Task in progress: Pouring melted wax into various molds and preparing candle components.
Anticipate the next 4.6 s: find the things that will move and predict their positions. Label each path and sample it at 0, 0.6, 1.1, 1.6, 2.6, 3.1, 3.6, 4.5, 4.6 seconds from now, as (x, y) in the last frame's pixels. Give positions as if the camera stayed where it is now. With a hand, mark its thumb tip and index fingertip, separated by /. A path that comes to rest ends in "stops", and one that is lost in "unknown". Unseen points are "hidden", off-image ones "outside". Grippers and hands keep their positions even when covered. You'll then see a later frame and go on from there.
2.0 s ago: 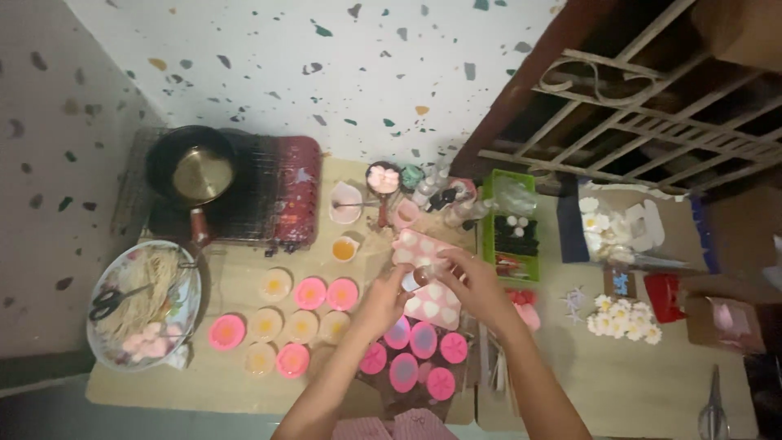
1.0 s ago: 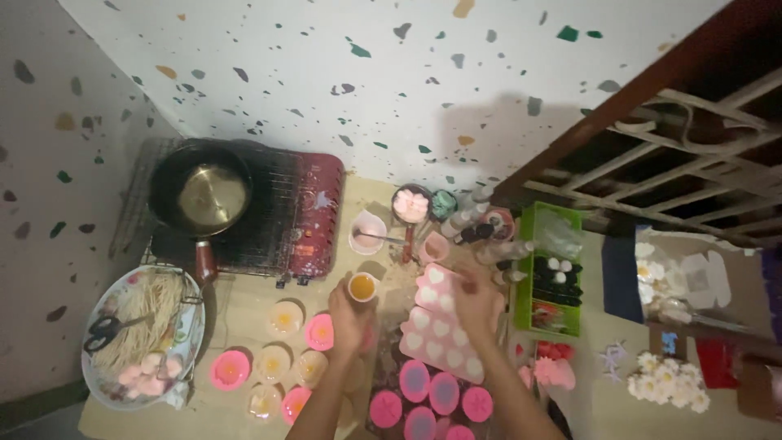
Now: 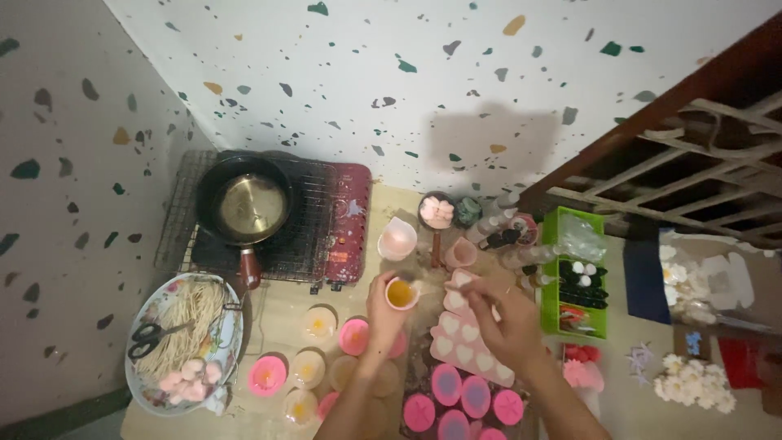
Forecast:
small pink cup of yellow wax: (401, 293) (451, 317) (462, 333) (456, 333) (458, 334) (459, 340) stops
metal spoon: (440, 286) (471, 331) (478, 346) (471, 349) (476, 359) (472, 361) (469, 359) (469, 358) (461, 357)
left hand: (414, 297)/(394, 276) (475, 333)/(457, 302) (486, 351)/(470, 318) (481, 353)/(465, 316) (483, 355)/(467, 322) (489, 363)/(469, 327) stops
right hand: (472, 296)/(470, 288) (489, 360)/(485, 344) (503, 384)/(499, 368) (499, 405)/(490, 382) (509, 432)/(503, 406) (503, 425)/(501, 412) (505, 424)/(499, 411) (499, 419)/(495, 405) (502, 420)/(486, 401)

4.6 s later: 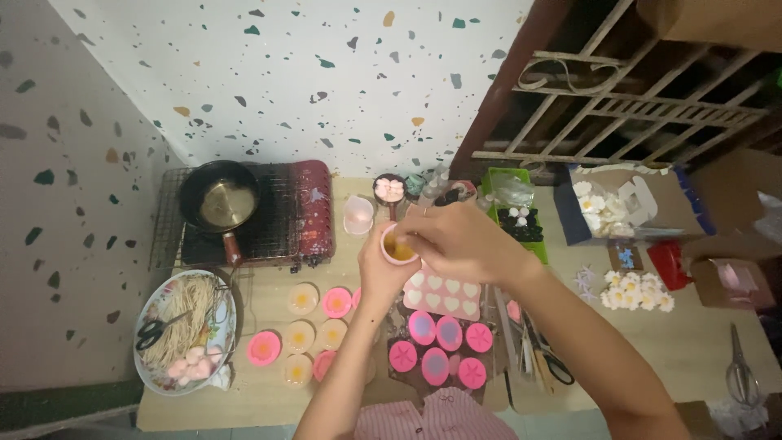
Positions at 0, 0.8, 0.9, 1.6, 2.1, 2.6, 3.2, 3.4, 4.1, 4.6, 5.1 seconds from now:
small pink cup of yellow wax: (397, 244) (391, 241) (393, 242) (390, 240) (391, 240) (397, 236) (401, 255) (403, 259) (419, 253) (430, 282) (425, 291)
metal spoon: (396, 241) (399, 239) (392, 238) (393, 232) (399, 235) (405, 231) (410, 253) (404, 249) (443, 234) (440, 254) (451, 294)
left hand: (422, 252)/(401, 228) (414, 247)/(393, 226) (413, 249)/(394, 227) (412, 249)/(389, 226) (412, 248)/(391, 225) (414, 260)/(410, 223) (404, 290)/(428, 253) (401, 294)/(425, 257) (436, 270)/(422, 235) (435, 314)/(446, 266) (428, 334)/(446, 290)
right hand: (412, 244)/(403, 239) (406, 238)/(404, 233) (403, 236)/(399, 229) (398, 231)/(397, 225) (405, 234)/(407, 232) (414, 229)/(409, 227) (422, 259)/(424, 251) (424, 256)/(420, 245) (457, 203)/(457, 200) (445, 238)/(443, 237) (465, 302)/(459, 290)

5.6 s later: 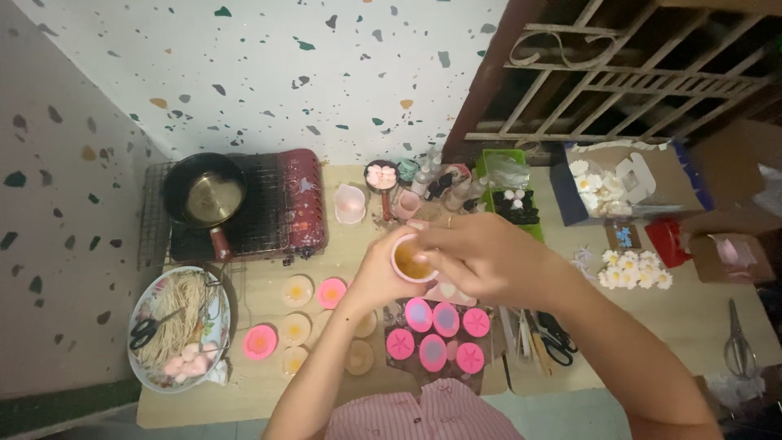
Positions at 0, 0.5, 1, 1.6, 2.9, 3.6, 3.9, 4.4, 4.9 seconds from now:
small pink cup of yellow wax: (413, 258) (378, 242) (364, 240) (358, 248) stops
metal spoon: (424, 257) (381, 231) (361, 224) hidden hidden hidden hidden hidden hidden
left hand: (429, 284)/(428, 246) (396, 250)/(385, 229) (378, 248)/(368, 233) (365, 256)/(362, 236) (364, 260)/(357, 237) (367, 259)/(357, 236) (368, 258)/(356, 234) (370, 259)/(361, 233) (370, 261)/(363, 234)
right hand: (432, 260)/(417, 248) (388, 233)/(388, 230) (367, 229)/(363, 225) (366, 242)/(361, 233) (361, 242)/(361, 239) (364, 241)/(365, 239) (364, 244)/(365, 238) (363, 249)/(373, 245) (370, 246)/(372, 243)

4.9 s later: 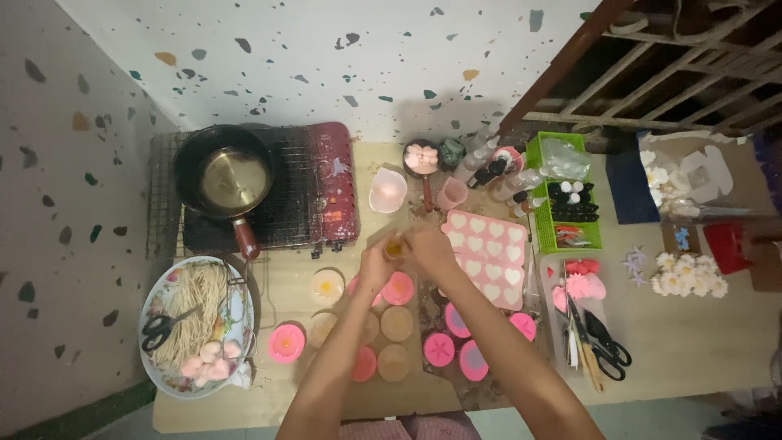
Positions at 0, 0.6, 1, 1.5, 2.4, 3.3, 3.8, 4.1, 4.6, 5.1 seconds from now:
metal spoon: hidden (404, 248) (417, 258) (405, 194) stops
pink oval silicone mold: (456, 320) (456, 320) (456, 320) (456, 320) (462, 313) (666, 347) (731, 373) (720, 348) (728, 362) (741, 336)
lavender wax shell: (457, 319) (457, 319) (457, 319) (457, 319) (464, 314) (684, 350) (761, 380) (755, 356) (771, 379) outside
left hand: (403, 261)/(396, 230) (406, 258)/(391, 227) (374, 269)/(368, 269) (379, 311)/(373, 303) (455, 322)/(444, 313) (720, 374)/(714, 352) outside/(778, 376) outside/(774, 356) outside/(776, 380) outside
right hand: (405, 245)/(407, 241) (414, 257)/(407, 244) (434, 290)/(431, 272) (421, 210)/(425, 199) (454, 328)/(486, 311) (721, 370)/(686, 352) outside/(736, 355) outside/(732, 324) (762, 345)/(746, 352) outside/(755, 329)

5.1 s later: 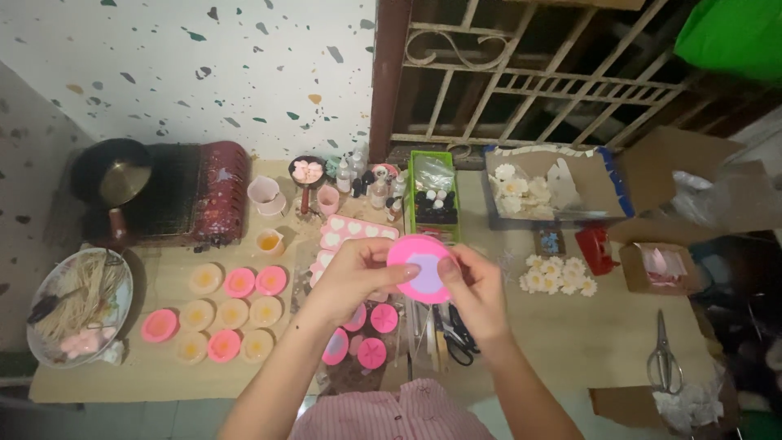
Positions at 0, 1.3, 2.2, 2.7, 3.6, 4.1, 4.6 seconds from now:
pink oval silicone mold: (422, 269) (421, 269) (462, 299) (450, 285) (310, 312) (305, 313) (320, 308)
pink oval silicone mold: (384, 318) (384, 318) (384, 318) (384, 318) (331, 297) (326, 307) (371, 270)
lavender wax shell: (424, 273) (427, 273) (501, 289) (501, 269) (489, 247) stops
lavender wax shell: hidden hidden (363, 314) (363, 314) (336, 307) (334, 315) (381, 279)
left hand: (414, 271)/(416, 266) (401, 253)/(416, 257) (448, 291)/(453, 292) (431, 288)/(437, 285) (304, 310)/(298, 310) (297, 315)/(287, 310) (376, 289)/(374, 283)
right hand: (448, 258)/(440, 266) (410, 287)/(441, 248) (495, 303)/(515, 276) (503, 260)/(501, 261) (337, 323)/(358, 311) (323, 324)/(355, 312) (393, 295)/(398, 283)

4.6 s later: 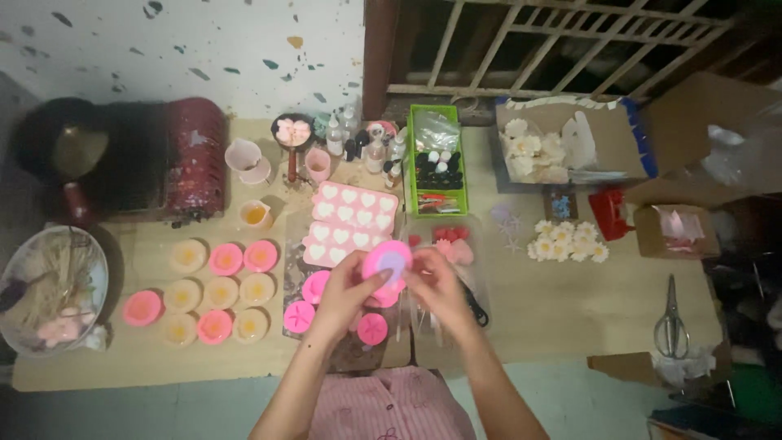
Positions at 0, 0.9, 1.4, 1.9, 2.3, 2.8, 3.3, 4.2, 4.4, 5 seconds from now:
pink oval silicone mold: (387, 265) (530, 290) (565, 252) (575, 288) (579, 262) (564, 267) (525, 259) (324, 359) (329, 305) (333, 289)
lavender wax shell: (391, 265) (539, 290) (574, 255) (589, 294) (591, 266) (580, 273) (567, 256) (497, 231) stops
left hand: (384, 274)/(381, 266) (526, 305)/(522, 287) (546, 249)/(546, 245) (549, 264)/(554, 270) (535, 245)/(538, 249) (521, 248)/(526, 251) (505, 239)/(510, 245) (318, 378)/(314, 373) (326, 321)/(314, 320) (323, 301)/(323, 310)
right hand: (402, 278)/(406, 264) (535, 279)/(532, 281) (581, 255)/(560, 262) (591, 249)/(558, 255) (566, 277)/(605, 248) (546, 285)/(591, 250) (545, 263)/(548, 246) (507, 218)/(507, 217) (472, 240)/(471, 240) (344, 336)/(339, 306)

